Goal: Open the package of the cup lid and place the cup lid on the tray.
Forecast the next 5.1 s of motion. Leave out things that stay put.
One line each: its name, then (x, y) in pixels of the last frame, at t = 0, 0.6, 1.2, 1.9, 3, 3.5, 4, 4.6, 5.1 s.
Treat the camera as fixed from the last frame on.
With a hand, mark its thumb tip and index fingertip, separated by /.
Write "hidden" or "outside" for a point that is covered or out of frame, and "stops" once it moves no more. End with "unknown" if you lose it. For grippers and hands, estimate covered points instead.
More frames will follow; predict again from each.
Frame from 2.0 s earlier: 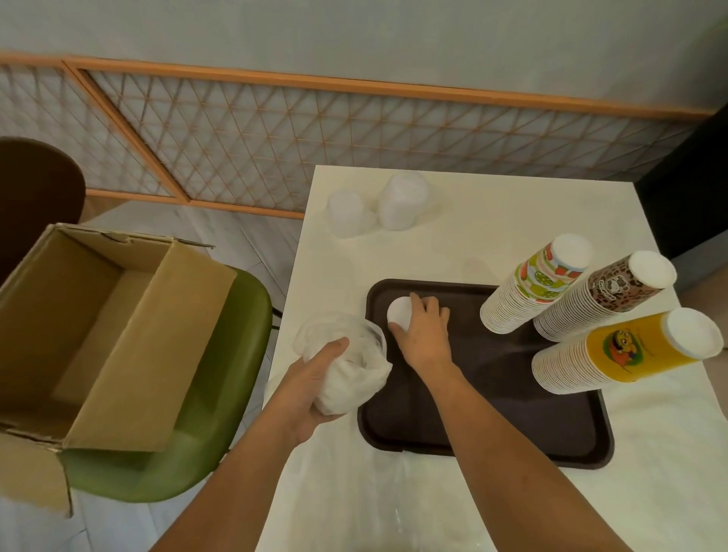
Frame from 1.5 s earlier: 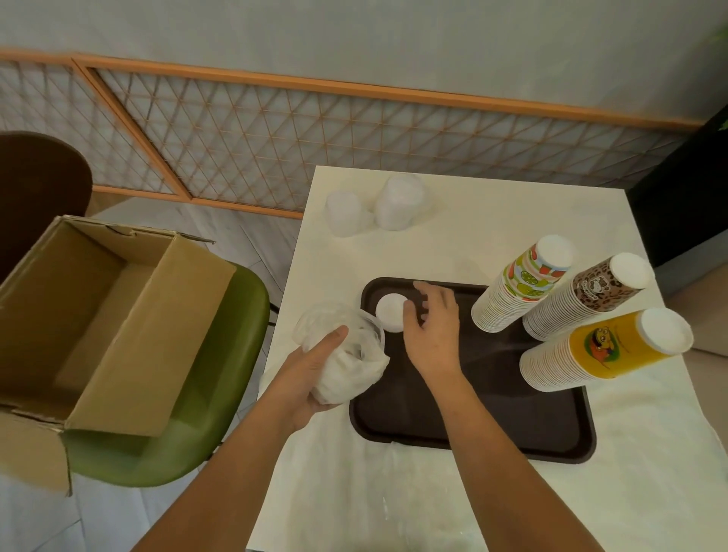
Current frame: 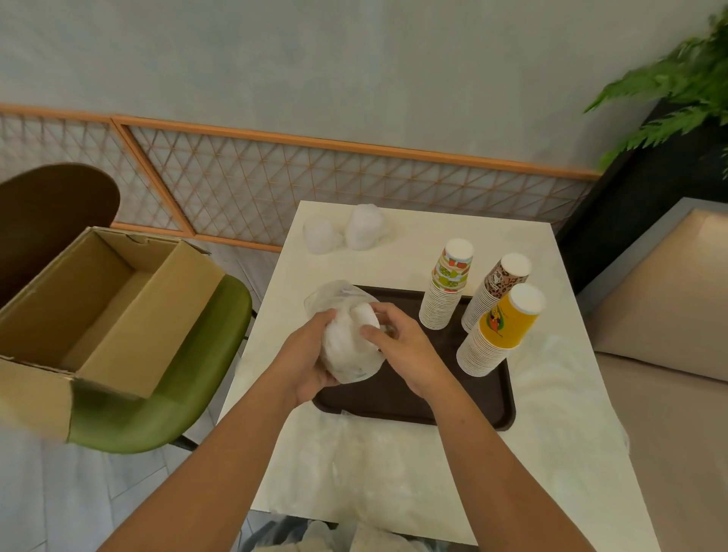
clear plastic lid bag: (345, 336) (346, 332) (343, 327) (291, 327) (297, 326) (297, 332) (296, 330) (307, 307) (338, 311)
white cup lids: (364, 319) (361, 318) (371, 315) (372, 300) (350, 305) (348, 302) (347, 302) (344, 284) hidden
left hand: (333, 310)/(347, 316) (346, 306)/(345, 311) (328, 297)/(329, 308) (269, 311)/(272, 313) (275, 306)/(277, 309) (275, 312)/(277, 315) (275, 311)/(279, 310) (294, 293)/(314, 297) (332, 279)/(349, 290)
right hand: (358, 325)/(359, 307) (354, 318)/(359, 310) (366, 313)/(370, 301) (377, 295)/(383, 291) (334, 306)/(349, 293) (335, 300)/(350, 289) (333, 301)/(346, 288) (322, 307)/(313, 304) (338, 313)/(347, 292)

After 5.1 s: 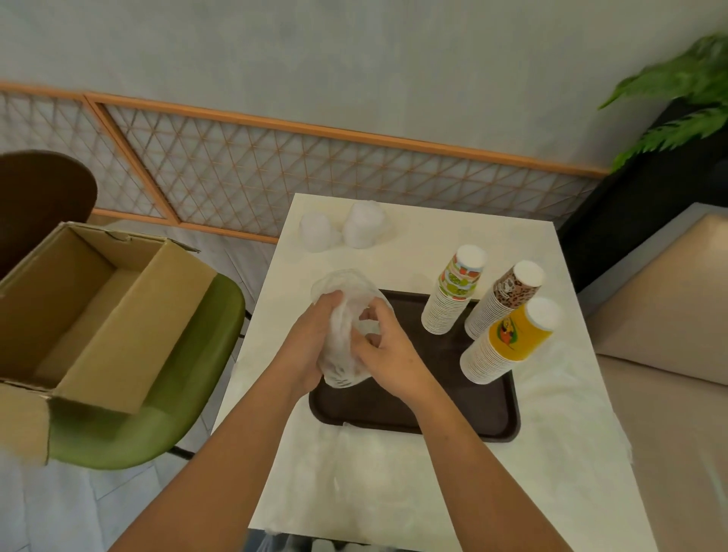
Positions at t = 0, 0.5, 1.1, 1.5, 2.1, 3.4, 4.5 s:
clear plastic lid bag: (345, 327) (359, 335) (359, 333) (355, 336) (341, 341) (298, 350) (342, 363)
white cup lids: hidden (363, 330) (379, 316) (371, 324) (377, 309) (351, 307) (351, 307)
left hand: (338, 292)/(355, 302) (347, 300)/(365, 308) (349, 306)/(368, 313) (345, 309)/(365, 318) (326, 319)/(336, 319) (265, 319)/(296, 326) (314, 321)/(325, 333)
right hand: (346, 329)/(353, 305) (349, 353)/(356, 313) (367, 333)/(382, 293) (363, 340)/(370, 315) (384, 311)/(391, 283) (328, 335)/(324, 333) (392, 326)/(390, 318)

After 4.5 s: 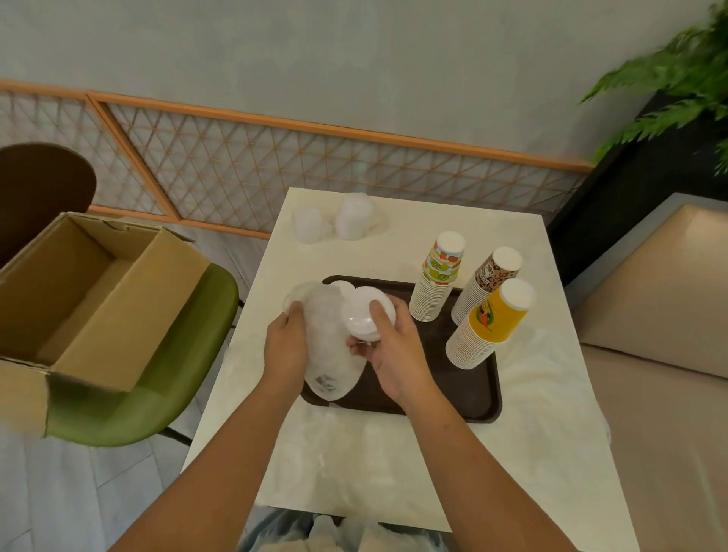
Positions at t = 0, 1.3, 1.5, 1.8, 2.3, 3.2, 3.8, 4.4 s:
clear plastic lid bag: (325, 341) (260, 366) (261, 363) (265, 361) (276, 341) (337, 361) (418, 420) (442, 422)
white cup lids: (367, 313) (331, 335) stops
left hand: (297, 301)/(310, 314) (268, 344)/(260, 343) (271, 339)/(263, 341) (275, 335)/(266, 328) (281, 313)/(284, 314) (324, 351)/(335, 334) (376, 381)/(395, 381) (442, 347)/(441, 385)
right hand: (370, 304)/(370, 299) (337, 327)/(350, 320) (341, 325)/(353, 319) (342, 322)/(359, 318) (335, 313)/(332, 311) (356, 348)/(348, 349) (442, 401)/(436, 390) (439, 429)/(452, 355)

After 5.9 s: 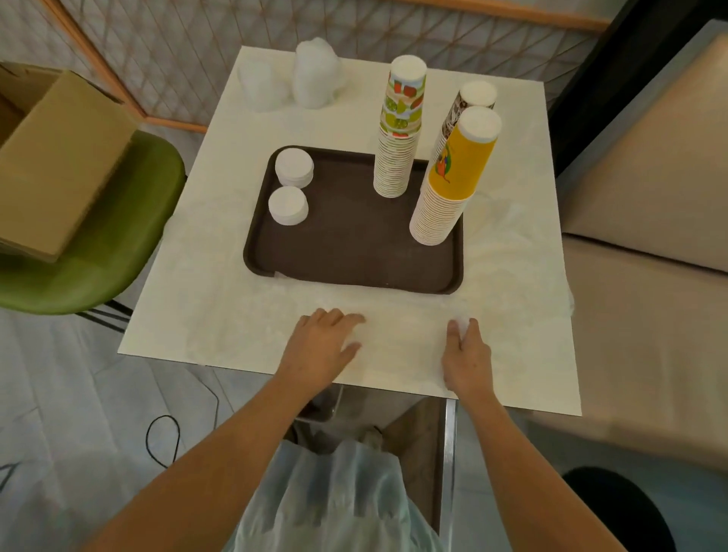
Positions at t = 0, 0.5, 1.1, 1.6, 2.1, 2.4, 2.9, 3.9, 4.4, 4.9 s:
clear plastic lid bag: (398, 347) (402, 342) (405, 339) (403, 342) (400, 343) (402, 343) (395, 345) (348, 335) stops
left hand: (359, 341)/(362, 316) (369, 336)/(359, 312) (380, 361)/(372, 310) (379, 360)/(371, 314) (366, 334)/(351, 300) (366, 333)/(348, 299) (342, 301)/(340, 293) (353, 286)/(338, 257) (304, 236)/(282, 208) (199, 112)/(174, 81)
right hand: (455, 321)/(464, 321) (472, 323)/(473, 336) (371, 339)/(378, 304) (445, 330)/(453, 298) (454, 310)/(463, 295) (455, 311)/(464, 291) (455, 310)/(466, 292) (463, 304)/(478, 285) (387, 276)/(392, 249) (271, 143)/(284, 109)

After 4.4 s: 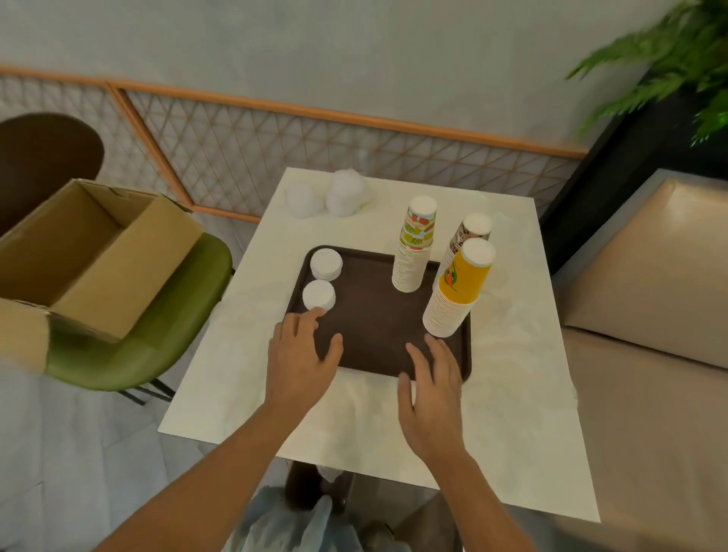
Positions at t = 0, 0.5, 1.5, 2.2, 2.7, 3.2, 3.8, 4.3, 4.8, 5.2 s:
small plastic-wrapped pack of lids: (304, 199) (304, 199) (301, 197) (294, 201) (300, 231) (336, 261) (291, 225) (273, 216) (268, 218) (262, 222)
left hand: (338, 336)/(321, 313) (265, 239)/(249, 217) (284, 182)/(282, 181) (272, 187)/(264, 187) (292, 233)/(286, 218) (341, 274)/(317, 215) (293, 240)/(270, 180) (265, 227)/(251, 172) (256, 222)/(243, 175) (258, 228)/(245, 183)
right hand: (406, 373)/(410, 348) (316, 261)/(327, 235) (303, 195)/(315, 188) (291, 195)/(302, 187) (310, 237)/(322, 211) (358, 240)/(355, 217) (294, 192)/(299, 167) (277, 196)/(280, 176) (334, 159)/(333, 172) (366, 145)/(387, 137)

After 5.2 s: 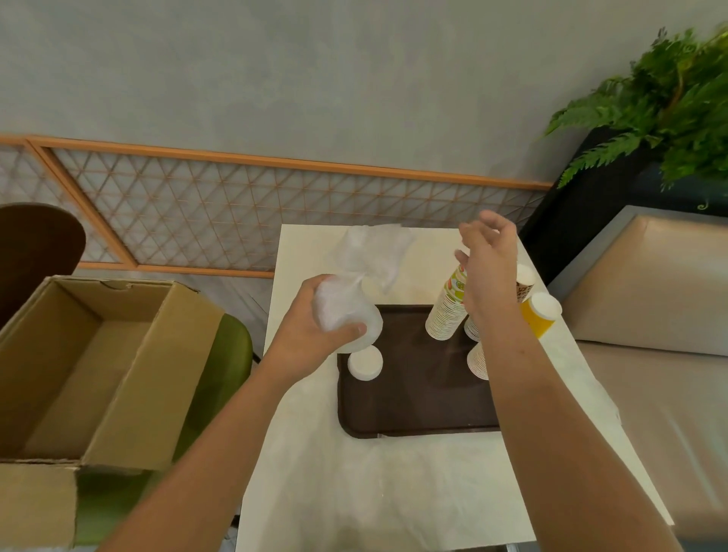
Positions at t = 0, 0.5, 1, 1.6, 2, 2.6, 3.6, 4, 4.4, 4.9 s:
small plastic-wrapped pack of lids: (347, 311) (365, 323) (381, 330) (375, 339) (396, 344) (459, 363) (467, 386) (435, 389) (408, 398) (434, 399)
left hand: (365, 324)/(339, 278) (382, 336)/(356, 284) (351, 307)/(373, 290) (352, 296)/(367, 300) (383, 326)/(390, 314) (439, 326)/(441, 308) (435, 328)/(448, 333) (426, 319)/(426, 341) (416, 317)/(393, 346) (431, 328)/(441, 349)
right hand: (460, 228)/(475, 218) (384, 304)/(374, 289) (404, 293)/(405, 293) (410, 304)/(406, 305) (434, 318)/(429, 317) (465, 324)/(461, 320) (464, 326)/(454, 331) (460, 327)/(447, 338) (441, 331)/(429, 340) (452, 347)/(436, 344)

